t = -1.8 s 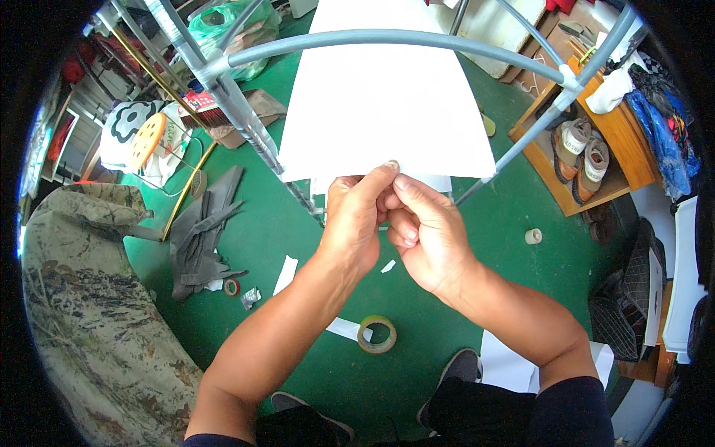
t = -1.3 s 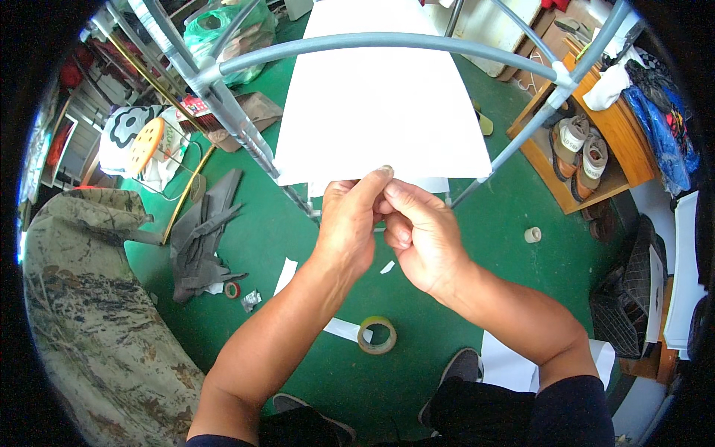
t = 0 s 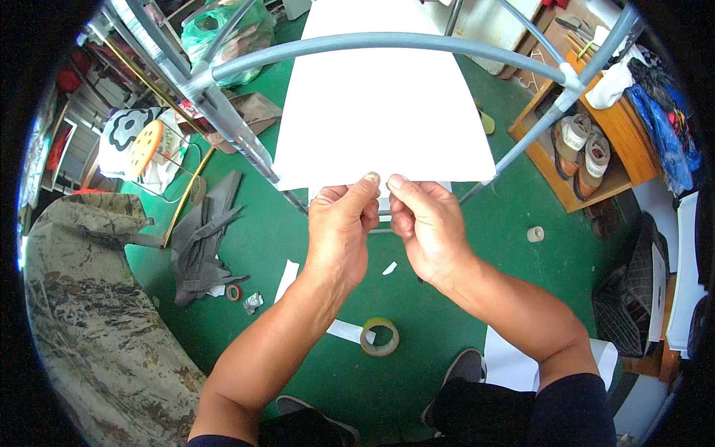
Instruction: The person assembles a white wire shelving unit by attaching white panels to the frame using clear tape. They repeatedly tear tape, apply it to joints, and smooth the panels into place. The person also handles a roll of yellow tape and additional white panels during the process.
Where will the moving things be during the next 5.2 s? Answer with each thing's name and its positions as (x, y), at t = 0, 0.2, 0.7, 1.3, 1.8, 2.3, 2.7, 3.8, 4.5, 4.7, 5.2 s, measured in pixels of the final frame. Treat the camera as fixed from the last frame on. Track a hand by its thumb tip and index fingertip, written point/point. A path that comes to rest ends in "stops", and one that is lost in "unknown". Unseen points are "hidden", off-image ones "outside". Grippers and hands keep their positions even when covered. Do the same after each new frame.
piece of clear tape: hidden hidden hidden hidden hidden hidden hidden (420, 218) (418, 233) (423, 238) (424, 233)
left hand: (371, 175)/(373, 192) (373, 174)/(374, 190) (373, 181)/(373, 183) (369, 179)/(372, 168) (372, 182)/(376, 173) (367, 188)/(376, 176) (367, 175)/(368, 177) (410, 219)/(407, 209) (411, 234)/(408, 232) (413, 227)/(413, 234) (415, 237)/(414, 239)
right hand: (395, 178)/(397, 193) (396, 176)/(393, 193) (392, 177)/(387, 186) (385, 183)/(378, 187) (386, 182)/(378, 185) (384, 188)/(378, 184) (383, 225)/(379, 227) (440, 232)/(418, 205) (426, 247)/(417, 220) (432, 239)/(424, 218) (436, 235)/(432, 218)

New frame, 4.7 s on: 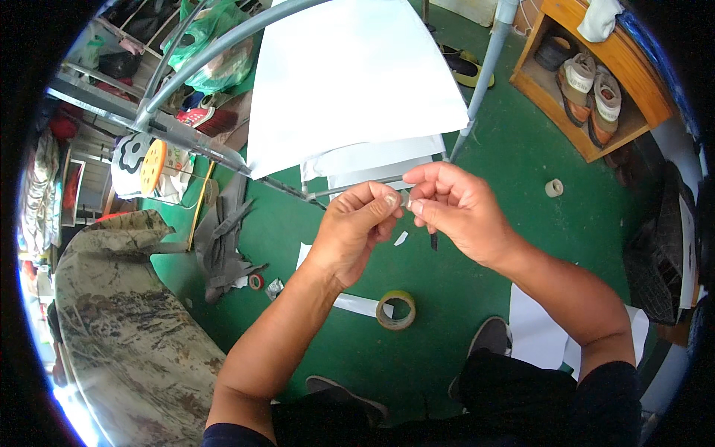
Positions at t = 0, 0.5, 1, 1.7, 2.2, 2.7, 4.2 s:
piece of clear tape: (406, 203) (405, 198) (401, 199) (406, 203) (406, 196) (402, 201) (422, 163)
left hand: (392, 194)/(395, 200) (396, 204)/(397, 206) (393, 196)/(396, 207) (399, 208)/(399, 212) (391, 208)/(392, 215) (388, 201)/(389, 212) (419, 166)/(420, 165)
right hand: (415, 204)/(405, 182) (417, 199)/(411, 181) (418, 204)/(419, 193) (419, 205)/(422, 203) (434, 183)/(429, 177) (418, 203)/(420, 197) (429, 164)/(420, 162)

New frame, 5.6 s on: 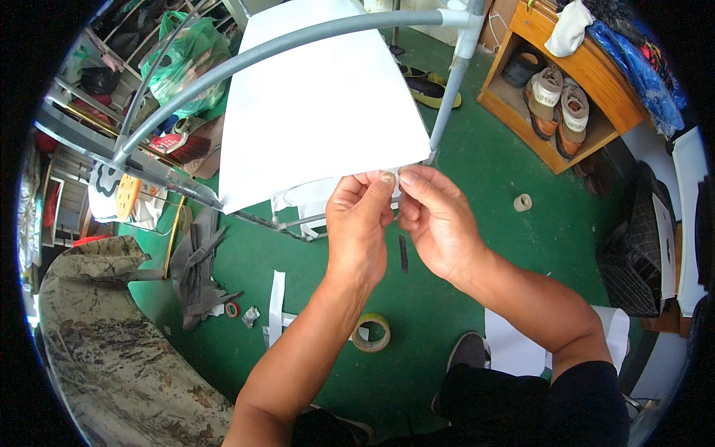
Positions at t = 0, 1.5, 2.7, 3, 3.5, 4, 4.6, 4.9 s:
white shelf sheet: (315, 106) (317, 103) (311, 88) (314, 87) (314, 92) (310, 101) (311, 95) (327, 101)
left hand: (383, 174)/(381, 180) (376, 172)/(375, 185) (375, 165)/(395, 122) (395, 164)/(407, 110) (396, 164)/(413, 116) (395, 158)/(413, 115) (382, 143)/(405, 103) (409, 185)/(414, 186)
right hand: (409, 175)/(400, 175) (405, 166)/(404, 181) (397, 176)/(387, 178) (395, 174)/(384, 176) (397, 173)/(382, 172) (414, 173)/(430, 149) (420, 169)/(426, 146) (432, 169)/(429, 165)

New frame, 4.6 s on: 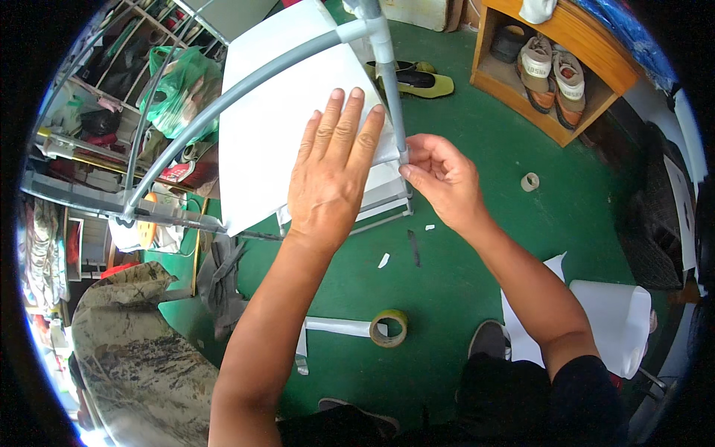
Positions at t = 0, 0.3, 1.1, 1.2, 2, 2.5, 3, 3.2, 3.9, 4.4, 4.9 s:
thin black blade: (413, 247) (413, 247) (413, 247) (413, 247) (413, 247) (413, 247) (413, 247) (413, 247) (407, 250) (432, 198) (420, 188)
left hand: (356, 152)/(370, 110) (387, 188)/(395, 187) (388, 181)/(395, 176) (401, 193)/(406, 189) (400, 174)/(408, 175) (396, 175)/(402, 177) (388, 181)/(395, 186) (380, 181)/(395, 186) (389, 181)/(386, 184) stops
right hand: (403, 169)/(406, 144) (414, 167)/(411, 163) (416, 181)/(419, 179) (415, 195)/(419, 192) (428, 242)/(428, 241) (417, 150)/(407, 152) (389, 164)/(387, 169) (410, 211)/(419, 207) (427, 249)/(427, 250) (451, 207)/(454, 201) (445, 195)/(444, 190)

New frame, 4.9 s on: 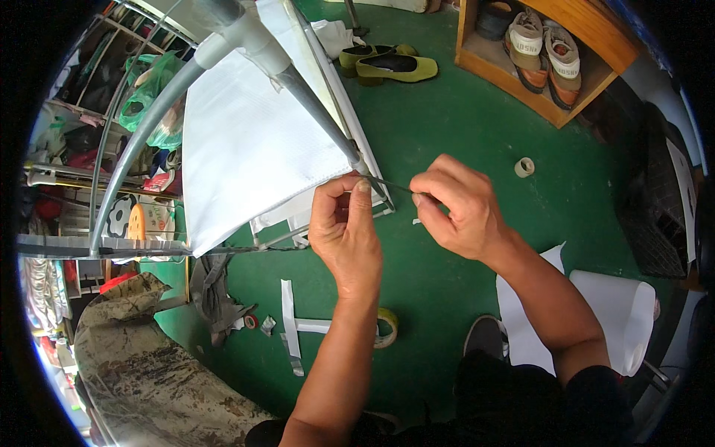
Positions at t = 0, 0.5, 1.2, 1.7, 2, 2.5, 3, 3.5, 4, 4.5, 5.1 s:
thin black blade: (395, 187) (402, 178) (397, 181) (398, 191) (398, 196) (383, 204) (390, 204) (408, 265) (394, 269) stops
white shelf sheet: (257, 132) (257, 132) (257, 132) (257, 132) (257, 132) (257, 132) (254, 131) (257, 125) (258, 117) (256, 105) (257, 110)
left hand: (361, 184)/(360, 183) (365, 184)/(363, 184) (366, 184)/(363, 184) (341, 209)/(339, 207) (225, 258)/(233, 257) (212, 256)/(219, 257) (213, 247)/(221, 248) (216, 244)/(218, 244) (217, 242)/(221, 244) (226, 225)/(226, 223) (222, 245)/(227, 236)
right hand: (423, 194)/(421, 189) (414, 195)/(415, 181) (404, 182)/(413, 180) (402, 190)/(409, 189) (407, 205)/(412, 204) (394, 214)/(401, 212) (400, 214)/(407, 213) (418, 260)/(416, 250) (270, 262)/(253, 254) (224, 233)/(218, 231) (227, 234)/(213, 231)

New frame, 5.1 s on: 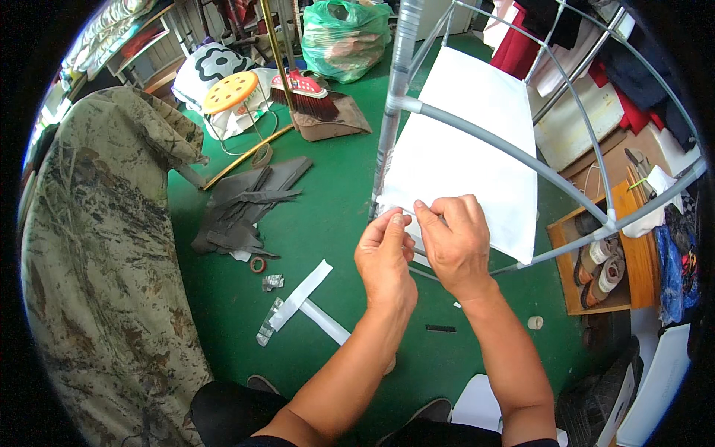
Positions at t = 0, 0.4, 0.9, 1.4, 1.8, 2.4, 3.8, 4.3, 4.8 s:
white shelf sheet: (471, 154) (471, 153) (471, 152) (480, 142) (497, 140) (498, 123) stops
left hand: (399, 215)/(400, 211) (395, 209)/(399, 209) (395, 198)/(402, 209) (448, 231)/(455, 244) (416, 305)/(419, 304) outside outside outside outside
right hand: (425, 218)/(421, 207) (425, 216)/(421, 206) (425, 213)/(423, 209) (472, 240)/(465, 231) (483, 277)/(508, 211) unknown

